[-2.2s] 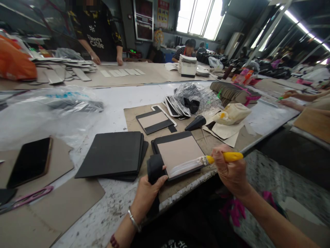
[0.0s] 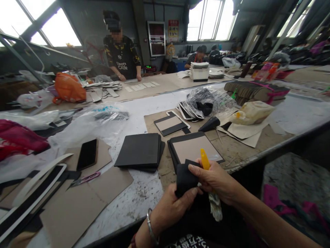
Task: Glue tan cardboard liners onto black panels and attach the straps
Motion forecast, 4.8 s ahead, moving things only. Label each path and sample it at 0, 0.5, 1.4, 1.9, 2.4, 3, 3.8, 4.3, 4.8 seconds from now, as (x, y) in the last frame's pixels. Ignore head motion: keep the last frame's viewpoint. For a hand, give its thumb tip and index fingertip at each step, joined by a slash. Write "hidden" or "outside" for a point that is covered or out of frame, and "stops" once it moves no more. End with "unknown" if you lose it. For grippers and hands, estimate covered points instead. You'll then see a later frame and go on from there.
yellow-handled glue brush: (210, 183) (213, 175) (230, 154) (229, 153) (229, 153) (228, 154) (219, 162) (230, 160) hidden
bundle of black straps: (186, 180) (182, 173) (176, 151) (177, 154) (177, 153) (177, 154) (170, 156) stops
single black strap: hidden (188, 174) (202, 157) (203, 156) (203, 156) (203, 157) (199, 160) (199, 160) (202, 157)
left hand: (197, 187)/(201, 195) (195, 182)/(194, 194) (188, 156)/(182, 160) (188, 158)/(180, 162) (188, 159)/(181, 162) (189, 158)/(182, 163) (186, 161)/(177, 166) stops
right hand: (187, 163)/(196, 172) (192, 166)/(195, 173) (216, 152)/(221, 155) (215, 153)/(222, 157) (214, 154)/(222, 157) (215, 154)/(223, 157) (206, 156)/(211, 156) (220, 154)/(221, 158) unknown

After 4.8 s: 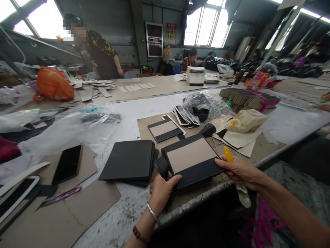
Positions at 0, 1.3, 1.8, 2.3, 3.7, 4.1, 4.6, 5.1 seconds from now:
yellow-handled glue brush: hidden (170, 127) (203, 140) (217, 148) (242, 116) (235, 119) (250, 113) (256, 123)
bundle of black straps: (162, 169) (155, 169) (157, 172) (161, 178) hidden hidden hidden (160, 180)
black panel with tan liner: (191, 158) (164, 124) (166, 129) stops
left hand: (179, 174)/(170, 180) (167, 169)/(165, 180) (170, 172)/(167, 171) (175, 179)/(167, 169) unknown

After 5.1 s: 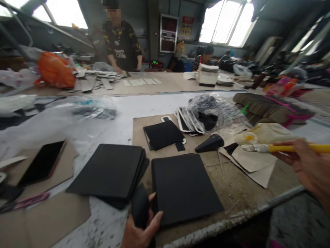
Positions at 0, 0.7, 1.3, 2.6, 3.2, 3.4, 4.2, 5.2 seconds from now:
yellow-handled glue brush: (286, 148) (181, 175) (192, 219) (225, 172) (249, 228) (257, 227) (196, 230) (250, 228)
left hand: (158, 209)/(152, 197) (158, 214)/(155, 195) (160, 226)/(157, 196) stops
right hand: (288, 137)/(276, 145) (173, 169)/(172, 172) (186, 211)/(182, 211) (226, 171)/(218, 169) (240, 218)/(229, 214) (244, 223)/(232, 216) (197, 219)/(191, 218) (243, 222)/(233, 213)

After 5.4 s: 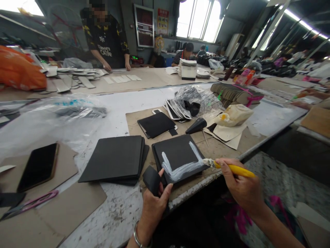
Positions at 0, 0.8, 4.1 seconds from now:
yellow-handled glue brush: (229, 167) (201, 171) (250, 172)
bundle of black straps: (152, 182) (149, 182) (140, 179)
left hand: (170, 184)/(161, 170) (155, 181)/(163, 179) (159, 171)/(157, 173)
right hand: (220, 165)/(215, 164) (190, 161)/(188, 170) (231, 161)/(229, 165)

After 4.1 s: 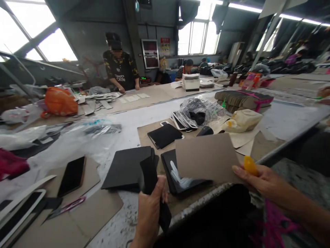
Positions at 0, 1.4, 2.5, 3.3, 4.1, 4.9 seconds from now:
yellow-handled glue brush: (253, 176) (225, 161) (219, 162) (219, 164) (216, 163) (224, 165)
bundle of black straps: (151, 183) (156, 183) (161, 172) (164, 179) (163, 177) (162, 177)
tan cardboard liner: (208, 158) (186, 160) (192, 166) stops
left hand: (166, 176)/(165, 179) (166, 165)/(159, 178) (174, 168)/(170, 177) (180, 177)/(173, 182) stops
right hand: (232, 165)/(233, 170) (206, 149)/(212, 156) (208, 161)/(209, 165) (208, 162)/(210, 165) (207, 163)/(208, 165) (214, 162)/(213, 166)

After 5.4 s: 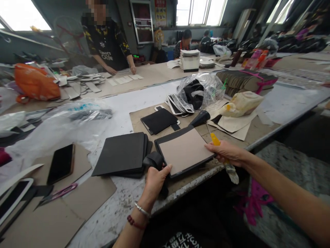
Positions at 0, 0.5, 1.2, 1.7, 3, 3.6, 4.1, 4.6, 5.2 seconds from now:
yellow-handled glue brush: (224, 157) (227, 156) (220, 159) (215, 154) (237, 135) (194, 151) (206, 146) (197, 168) (189, 165)
black panel: (184, 149) (186, 144) (181, 147) (183, 152) (173, 147) (172, 147) (172, 149) stops
tan cardboard liner: (185, 151) (187, 146) (182, 150) (183, 154) (175, 148) (174, 149) stops
left hand: (172, 164)/(168, 168) (161, 162)/(163, 173) (165, 161)/(164, 168) (173, 164)/(168, 165) (168, 158)/(168, 175) (167, 164)/(166, 178) (168, 166)/(167, 183) stops
right hand: (203, 145)/(212, 150) (206, 147)/(211, 149) (200, 150)/(206, 157) (202, 152)/(208, 158) (227, 125)/(221, 134) (188, 140)/(191, 150) (199, 142)/(201, 148) (190, 161)/(189, 167) (187, 152)/(189, 163)

